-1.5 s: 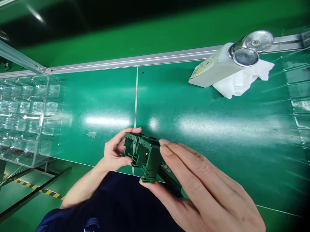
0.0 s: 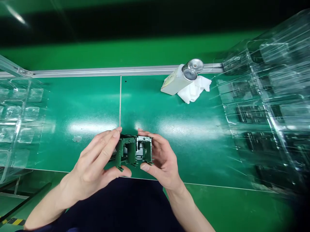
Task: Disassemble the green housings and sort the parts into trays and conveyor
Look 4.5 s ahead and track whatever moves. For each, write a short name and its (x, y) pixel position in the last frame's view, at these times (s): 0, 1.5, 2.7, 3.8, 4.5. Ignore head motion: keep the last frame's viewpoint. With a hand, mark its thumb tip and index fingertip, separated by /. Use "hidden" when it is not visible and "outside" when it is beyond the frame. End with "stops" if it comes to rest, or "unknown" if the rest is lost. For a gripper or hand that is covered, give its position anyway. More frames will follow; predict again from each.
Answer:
green plastic housing: (124, 151) (96, 136) (98, 115) (117, 131) (118, 133)
green plastic housing: (144, 150) (165, 156) (162, 122) (132, 133) (133, 134)
left hand: (129, 168)/(124, 131) (87, 151)/(91, 152) (79, 106)/(105, 104) (116, 125)/(115, 125) (117, 128)/(117, 127)
right hand: (142, 161)/(147, 134) (155, 175)/(144, 196) (188, 113)/(171, 114) (132, 140)/(135, 124) (133, 141)/(136, 124)

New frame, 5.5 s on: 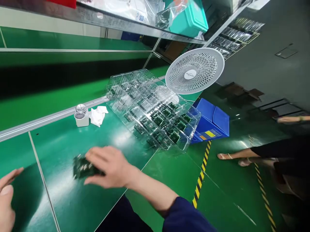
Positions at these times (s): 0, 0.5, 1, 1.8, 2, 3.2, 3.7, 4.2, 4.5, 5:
green plastic housing: (96, 169) (165, 97) (147, 97) hidden hidden hidden hidden hidden hidden hidden
right hand: (82, 184)/(84, 156) (154, 93)/(160, 94) (135, 91)/(137, 95) (14, 146)/(11, 148) (17, 142)/(17, 144) (18, 143)/(16, 149) stops

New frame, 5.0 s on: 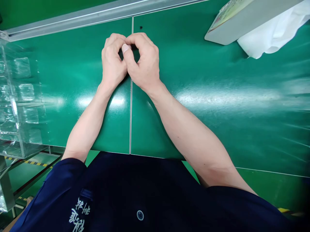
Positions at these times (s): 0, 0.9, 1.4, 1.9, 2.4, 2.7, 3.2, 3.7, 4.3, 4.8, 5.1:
left hand: (131, 41)/(128, 50) (131, 42)/(129, 50) (130, 43)/(128, 50) (130, 46)/(130, 52) (131, 62)/(133, 63) (133, 62)/(134, 63) (135, 58)/(136, 60) (133, 54)/(137, 58) (133, 54)/(137, 59) (134, 53)/(137, 57) (134, 52)/(138, 56)
right hand: (124, 43)/(122, 50) (122, 42)/(122, 51) (122, 41)/(121, 50) (124, 46)/(121, 49) (126, 64)/(124, 57) (129, 63)/(126, 58) (131, 59)/(126, 54) (132, 55)/(126, 50) (131, 55)/(125, 50) (131, 54)/(125, 49) (132, 51)/(125, 49)

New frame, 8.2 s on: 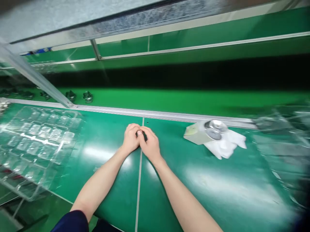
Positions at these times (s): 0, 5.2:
left hand: (138, 131)/(141, 133) (105, 96)/(97, 89)
right hand: (138, 131)/(135, 129) (136, 118)/(139, 130)

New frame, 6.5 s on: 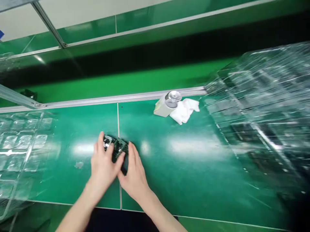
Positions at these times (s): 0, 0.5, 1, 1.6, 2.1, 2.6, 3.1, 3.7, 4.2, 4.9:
green plastic housing: (122, 149) (131, 162) (130, 162) (131, 164) (132, 170) (130, 186) (128, 175) (135, 172) (134, 174) (131, 178)
green plastic housing: (109, 142) (113, 159) (115, 158) (116, 161) (116, 166) (113, 175) (113, 170) (117, 176) (115, 173) (113, 178)
left hand: (120, 151)/(114, 144) (106, 160)/(108, 141) (114, 152)/(120, 151) (115, 167)/(112, 137) (117, 180)/(117, 152) (112, 193)/(115, 156) (115, 184)/(115, 152) (123, 194)/(116, 158) (117, 193)/(108, 160) (113, 195)/(111, 161)
right hand: (120, 161)/(128, 140) (130, 168)/(134, 149) (129, 167)/(133, 149) (127, 172)/(136, 150) (130, 177)/(134, 156) (130, 191)/(129, 168) (132, 183)/(128, 162) (133, 185)/(135, 157) (132, 183)/(139, 157) (130, 188)/(135, 161)

